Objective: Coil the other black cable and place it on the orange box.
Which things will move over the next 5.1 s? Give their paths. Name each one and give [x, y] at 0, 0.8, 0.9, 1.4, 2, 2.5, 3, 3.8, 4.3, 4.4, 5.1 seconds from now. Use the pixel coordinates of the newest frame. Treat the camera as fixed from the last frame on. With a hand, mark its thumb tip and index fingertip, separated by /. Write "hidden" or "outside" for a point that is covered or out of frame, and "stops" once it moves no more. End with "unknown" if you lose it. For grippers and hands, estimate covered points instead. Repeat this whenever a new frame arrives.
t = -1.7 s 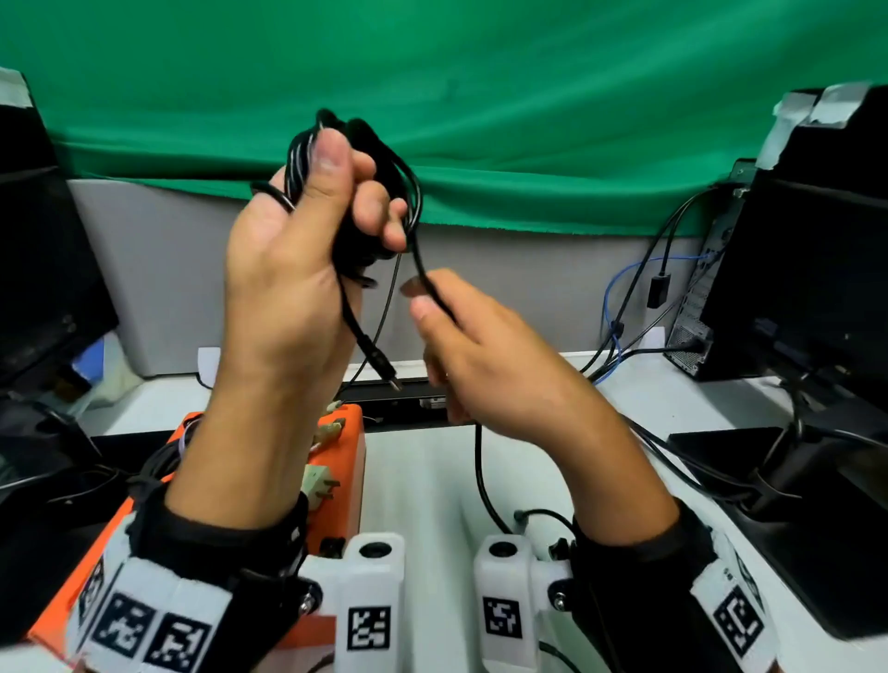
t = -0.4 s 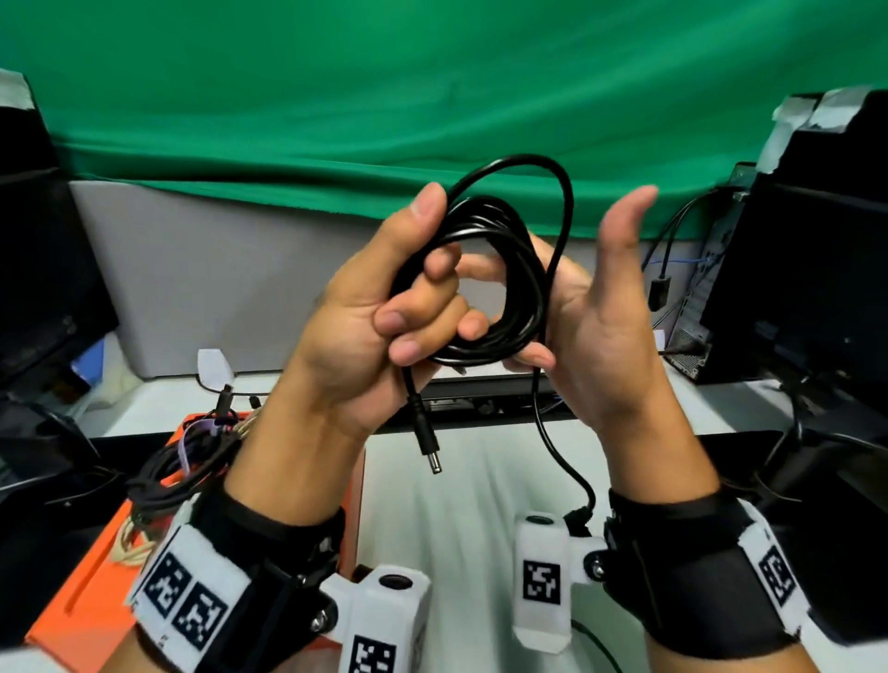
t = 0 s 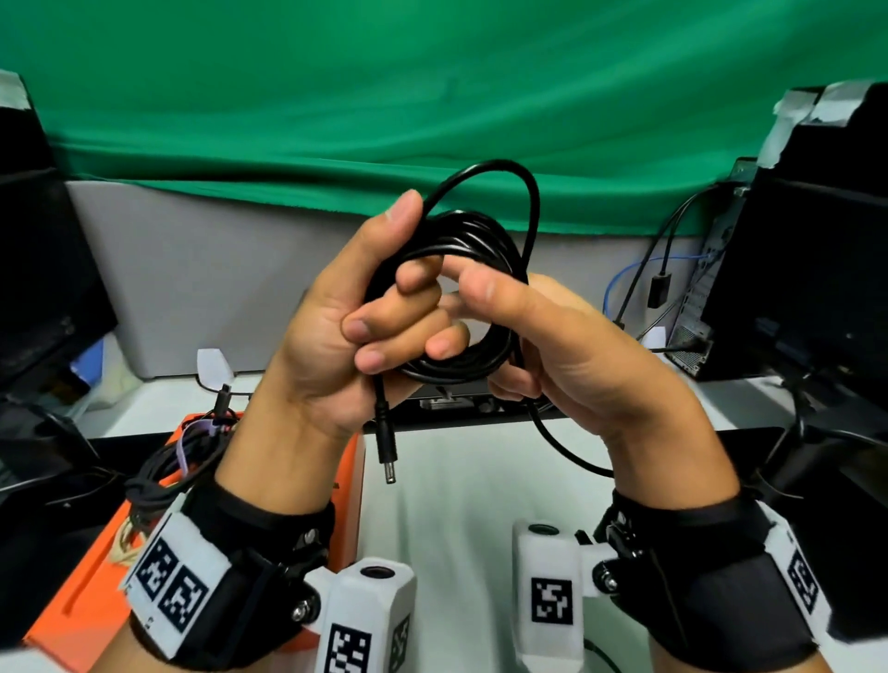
thick glossy black power cable: [451, 294] [490, 266] [487, 275] [458, 315] [496, 311] [458, 324] [445, 294] [417, 348] [346, 251] [361, 234] [379, 380]
left hand: [426, 209]/[429, 289] [400, 220]/[405, 289] [373, 203]/[385, 253] [422, 207]/[447, 278] [500, 287]/[503, 324] [462, 282]/[434, 305] [448, 250]/[429, 287] [442, 291]/[440, 355] [341, 196]/[347, 236] [392, 212]/[389, 265] [414, 241]/[386, 376]
right hand: [452, 280]/[416, 312] [508, 236]/[507, 270] [502, 248]/[507, 284] [477, 276]/[491, 304] [505, 292]/[502, 317] [535, 233]/[534, 262] [543, 273]/[525, 305] [452, 314]/[456, 316] [411, 354]/[420, 371] [397, 364]/[399, 383] [348, 341]/[422, 333]

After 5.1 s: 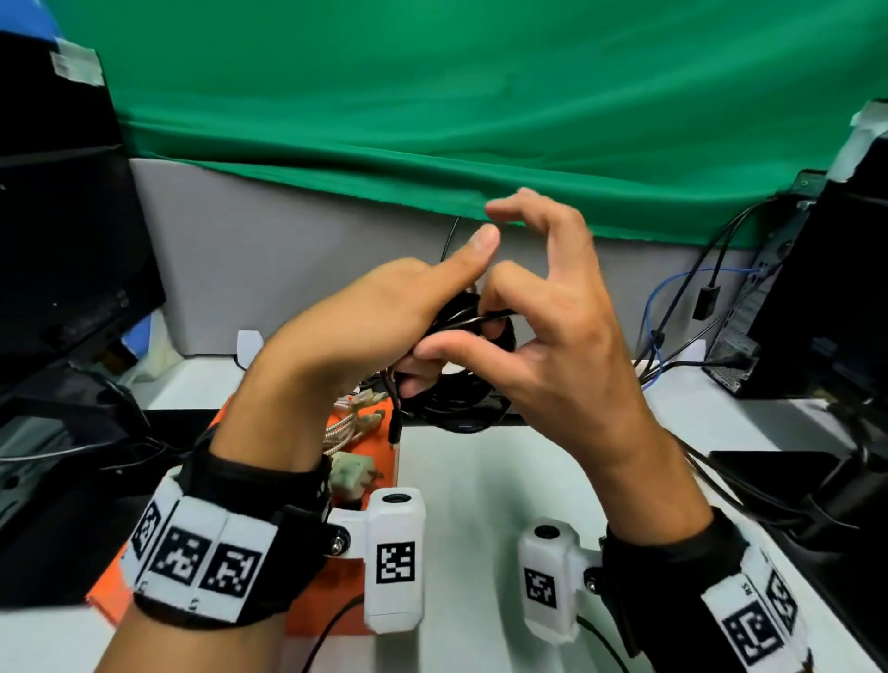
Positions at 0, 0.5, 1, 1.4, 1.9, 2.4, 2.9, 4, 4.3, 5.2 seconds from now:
thick glossy black power cable: [452, 372] [506, 321] [505, 295] [527, 299] [518, 308] [525, 312] [498, 318] [560, 306] [553, 299] [580, 279]
left hand: [498, 234]/[460, 369] [515, 213]/[516, 289] [512, 237]/[525, 232] [527, 241]/[537, 235] [470, 271]/[466, 287] [528, 309]/[510, 286] [478, 272]/[481, 263] [572, 246]/[519, 312] [564, 255]/[531, 275] [582, 224]/[544, 267]
right hand: [426, 331]/[495, 328] [501, 255]/[552, 251] [585, 241]/[545, 251] [536, 260]/[512, 243] [528, 251]/[506, 239] [543, 241]/[511, 229] [493, 270]/[469, 229] [587, 232]/[555, 209] [594, 234]/[553, 202] [580, 258]/[584, 242]

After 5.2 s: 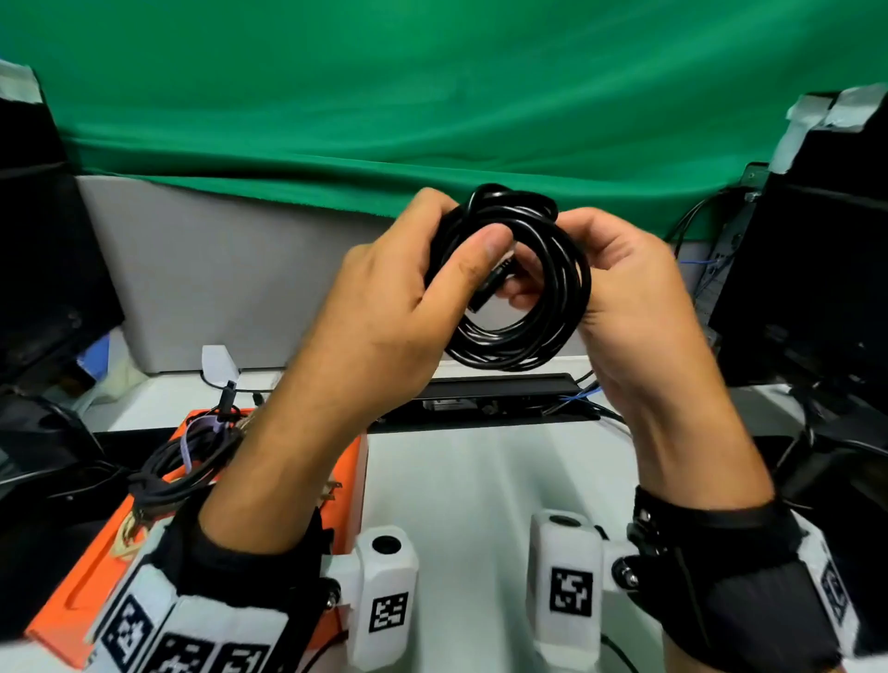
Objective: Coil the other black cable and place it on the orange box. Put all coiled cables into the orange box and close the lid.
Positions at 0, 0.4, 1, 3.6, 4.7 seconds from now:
thick glossy black power cable: [509, 280] [478, 272] [447, 269] hidden [313, 405]
orange box drawer: [65, 662] [65, 662] [65, 662] [65, 662] outside
left hand: [498, 227]/[469, 270] [474, 217]/[448, 257] [454, 229]/[414, 242] unknown
right hand: [513, 260]/[515, 243] [509, 280]/[489, 267] [484, 321]/[456, 290] unknown

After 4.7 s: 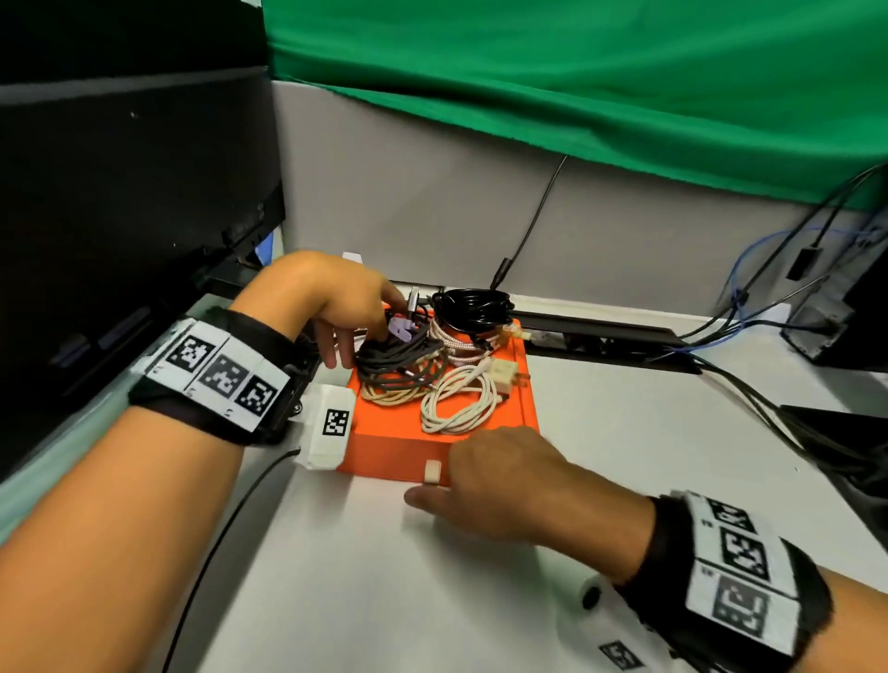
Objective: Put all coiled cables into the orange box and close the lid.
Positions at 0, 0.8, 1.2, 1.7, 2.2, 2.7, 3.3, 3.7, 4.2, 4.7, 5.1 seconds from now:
orange box drawer: [423, 459] [434, 478] [425, 510] [428, 527] [443, 533] [443, 533] [443, 533] [445, 548] [444, 566] [427, 557] [427, 557]
coiled white cable: [461, 398] [461, 398] [461, 398] [461, 398] [451, 400] [452, 398] [403, 530] [406, 594] [363, 469] [372, 472] [372, 472]
left hand: [375, 335]/[404, 315] [369, 339]/[406, 314] [366, 341]/[405, 317] [371, 344]/[407, 316] [376, 305]/[383, 300] [380, 311]/[398, 320] stops
right hand: [405, 492]/[463, 492] [435, 516]/[458, 535] [395, 577]/[435, 565] [484, 575]/[475, 596] [450, 417]/[466, 382] [454, 425]/[454, 417] [424, 549]/[388, 548] [431, 630]/[389, 631] [388, 498]/[378, 482] [362, 471]/[391, 464] [401, 394]/[387, 344]

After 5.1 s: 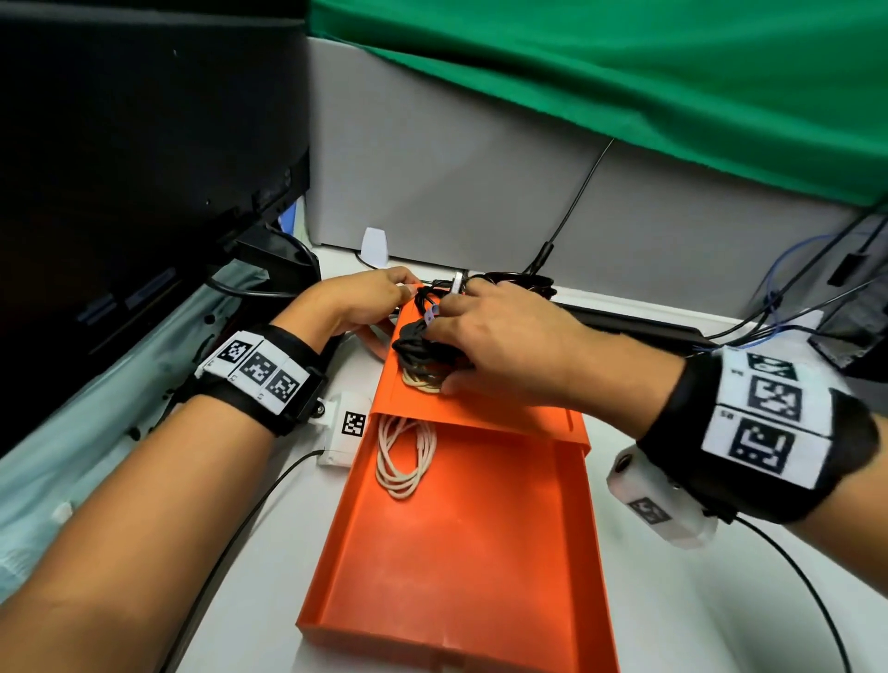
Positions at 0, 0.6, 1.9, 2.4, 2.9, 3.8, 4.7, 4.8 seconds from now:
dark cable with purple tie: [427, 347] [463, 292] [482, 299] [488, 458] [480, 466] stops
coiled beige USB cable: [422, 379] [456, 345] [472, 388] [472, 388] [472, 387] [488, 442] hidden hidden
right hand: [438, 377]/[423, 324] [483, 301]/[474, 282] [509, 330]/[498, 310] [488, 521]/[490, 518] [485, 367]/[510, 362] [529, 470]/[528, 480] unknown

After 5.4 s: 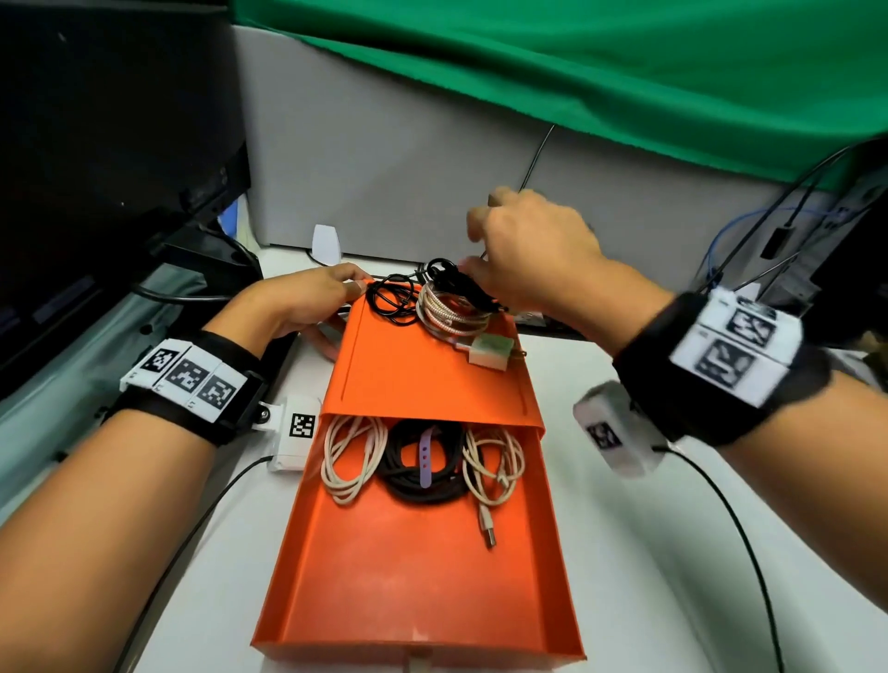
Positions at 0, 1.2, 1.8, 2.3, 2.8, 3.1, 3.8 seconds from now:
thick glossy black power cable: [463, 282] [358, 531] [367, 539] stops
braided rose-gold cable: [452, 309] [452, 309] [452, 309] [452, 309] [439, 304] [450, 285] [482, 258]
gray cable with cream charger: [480, 344] [480, 344] [480, 344] [480, 344] [480, 344] [481, 343] [500, 317]
right hand: [456, 266]/[473, 242] [391, 544]/[380, 540] [335, 466]/[353, 450] [342, 434]/[374, 430] [451, 325]/[473, 320] [462, 299]/[472, 295] [502, 259]/[509, 264]

